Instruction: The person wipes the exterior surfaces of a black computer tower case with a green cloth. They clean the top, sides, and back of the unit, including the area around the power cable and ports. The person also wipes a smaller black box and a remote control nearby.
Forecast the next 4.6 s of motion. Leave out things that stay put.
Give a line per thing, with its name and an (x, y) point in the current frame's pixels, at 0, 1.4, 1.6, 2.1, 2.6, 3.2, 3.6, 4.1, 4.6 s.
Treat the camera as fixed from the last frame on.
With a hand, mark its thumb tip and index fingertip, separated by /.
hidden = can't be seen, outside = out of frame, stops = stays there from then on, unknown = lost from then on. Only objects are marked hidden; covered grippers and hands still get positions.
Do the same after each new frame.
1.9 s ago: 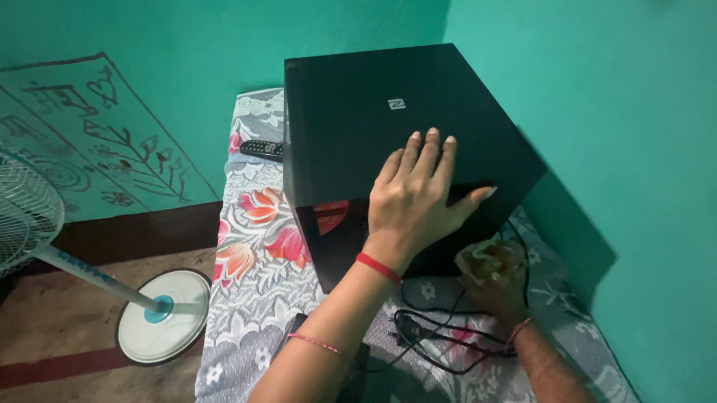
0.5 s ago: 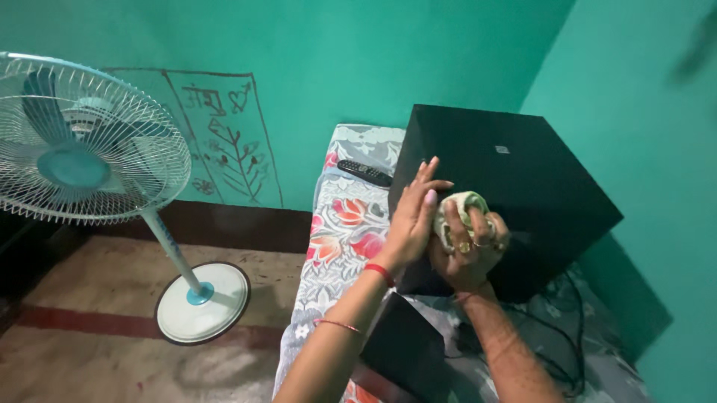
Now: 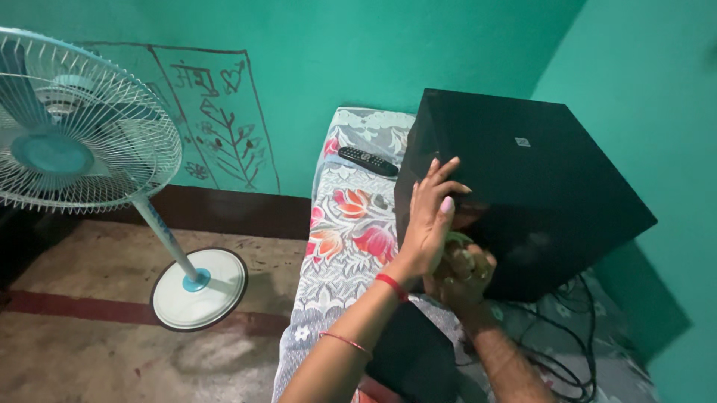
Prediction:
green and white cloth: (459, 249) (439, 293) (437, 288) (456, 288) (501, 295) (595, 266) (624, 255) (591, 229) (561, 242)
left hand: (448, 200)/(466, 190) (446, 275)/(393, 219) (424, 272)/(388, 222) (420, 273)/(387, 217) (421, 275)/(388, 217) (471, 260)/(421, 195) (508, 248)/(491, 191) (522, 226)/(508, 189) (510, 224)/(505, 190)
right hand: (425, 264)/(438, 254) (440, 303)/(433, 286) (435, 312)/(419, 295) (448, 310)/(440, 299) (489, 314)/(486, 304) (570, 268)/(602, 256) (596, 258)/(639, 251) (568, 247)/(574, 222) (532, 256)/(540, 240)

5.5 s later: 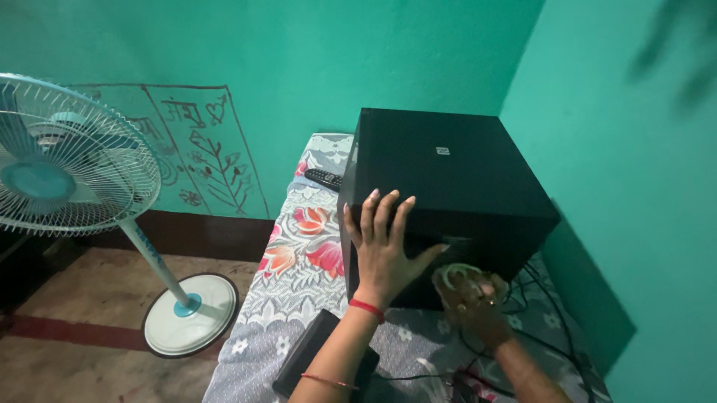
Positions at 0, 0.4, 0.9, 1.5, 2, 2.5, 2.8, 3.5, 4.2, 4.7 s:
green and white cloth: (459, 280) (452, 302) (456, 243) (453, 237) (451, 254) (443, 274) (423, 289) (408, 218) (414, 286) (537, 266)
left hand: (444, 247)/(408, 200) (443, 245)/(410, 199) (413, 212)/(406, 192) (391, 199)/(406, 197) (403, 211)/(407, 196) (397, 211)/(408, 194) (400, 208)/(410, 193) (387, 211)/(382, 173) (389, 212)/(403, 197) (393, 209)/(404, 199)
right hand: (446, 293)/(439, 281) (447, 334)/(440, 327) (456, 276)/(440, 255) (436, 245)/(437, 232) (435, 261)/(441, 252) (436, 289)/(426, 276) (423, 309)/(414, 286) (374, 239)/(391, 211) (392, 314)/(382, 301) (502, 279)/(499, 265)

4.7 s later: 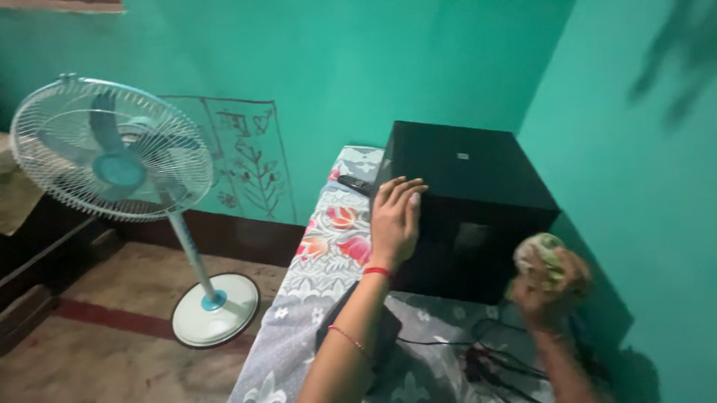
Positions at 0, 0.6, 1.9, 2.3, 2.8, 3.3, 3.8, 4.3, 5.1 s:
green and white cloth: (538, 260) (465, 228) (438, 243) (440, 239) (451, 258) (440, 253) (459, 249) (465, 265) (530, 258)
left hand: (414, 194)/(423, 188) (416, 199)/(424, 189) (424, 205)/(427, 187) (421, 206)/(426, 186) (421, 211)/(427, 188) (419, 209)/(424, 186) (422, 211)/(427, 188) (428, 202)/(419, 179) (422, 185)/(375, 187)
right hand: (506, 271)/(504, 258) (458, 231)/(454, 217) (429, 250)/(434, 235) (431, 245)/(431, 232) (449, 260)/(456, 250) (422, 262)/(420, 250) (454, 260)/(457, 242) (471, 271)/(467, 256) (545, 239)/(537, 236)

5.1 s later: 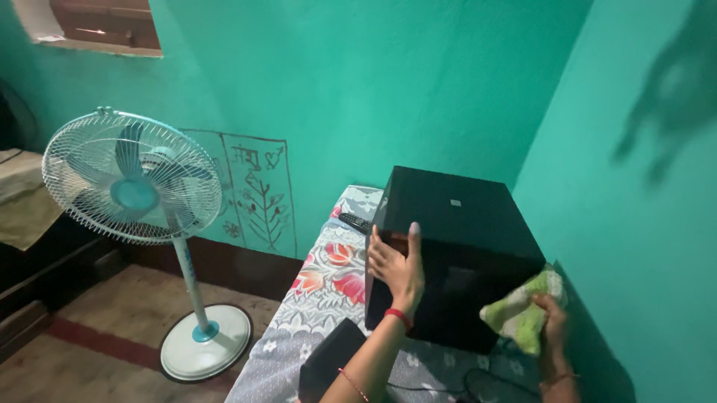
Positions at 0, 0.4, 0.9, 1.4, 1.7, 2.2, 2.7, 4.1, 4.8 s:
green and white cloth: (523, 311) (518, 321) (463, 320) (498, 288) (524, 250) (506, 241) (517, 263) (463, 259) (518, 244)
large black box-shaped case: (454, 255) (453, 267) (435, 254) (425, 250) (425, 250) (424, 253) (431, 256) (422, 247) (422, 247)
left hand: (414, 230)/(371, 228) (455, 252)/(366, 247) (392, 210)/(337, 201) (410, 223)/(362, 210) (453, 246)/(395, 220) (445, 262)/(424, 233) (408, 249)/(401, 220) (406, 227)/(385, 203) (485, 229)/(465, 212)
right hand: (538, 292)/(530, 289) (514, 289)/(521, 280) (460, 294)/(485, 282) (491, 263)/(514, 252) (520, 232)/(538, 220) (505, 223)/(507, 215) (518, 246)/(520, 234) (463, 255)/(456, 241) (522, 231)/(515, 227)

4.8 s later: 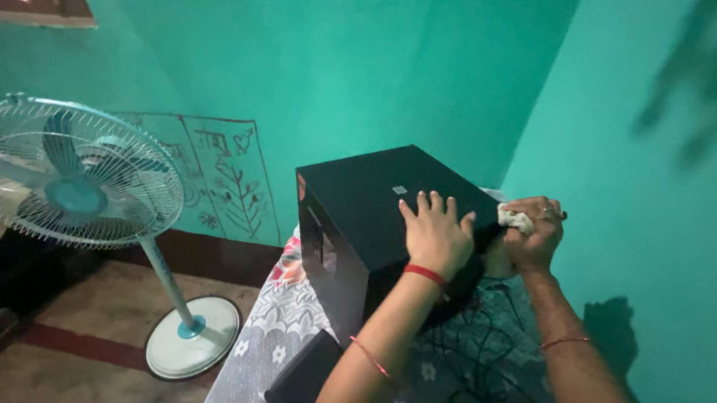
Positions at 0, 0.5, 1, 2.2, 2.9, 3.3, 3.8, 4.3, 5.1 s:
green and white cloth: (510, 229) (507, 225) (509, 227) (472, 294) (473, 303) (479, 272) (396, 305) (402, 310) (405, 331)
left hand: (471, 214)/(448, 193) (495, 218)/(470, 189) (493, 216)/(468, 190) (496, 216)/(467, 190) (494, 230)/(480, 196) (466, 232)/(452, 214) (378, 244)/(339, 221) (390, 257)/(383, 241) (396, 272)/(378, 246)
right hand: (515, 214)/(507, 210) (494, 216)/(505, 206) (494, 219)/(509, 207) (475, 289)/(474, 279) (476, 292)/(485, 273) (472, 263)/(482, 243) (387, 295)/(390, 281) (368, 315)/(384, 300) (374, 365)/(368, 345)

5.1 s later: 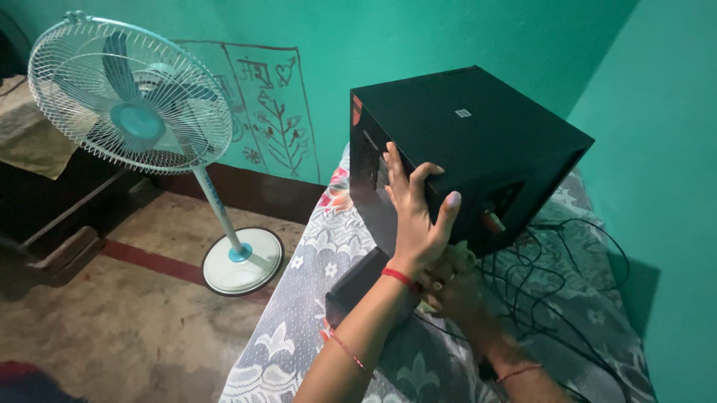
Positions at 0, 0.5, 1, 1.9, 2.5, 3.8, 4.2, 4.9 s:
green and white cloth: (454, 263) (448, 269) (443, 291) (436, 293) (483, 279) (478, 278) (485, 227) (463, 229)
left hand: (457, 196)/(438, 172) (470, 201)/(438, 172) (454, 241)/(464, 205) (462, 223)/(450, 178) (481, 242)/(508, 209) (515, 247)/(541, 195) (457, 166)/(442, 122) (448, 165)/(458, 166)
right hand: (421, 292)/(416, 273) (426, 304)/(419, 285) (457, 279)/(454, 264) (426, 274)/(427, 264) (512, 276)/(514, 267) (484, 250)/(485, 237) (499, 208)/(508, 187) (428, 246)/(453, 218)

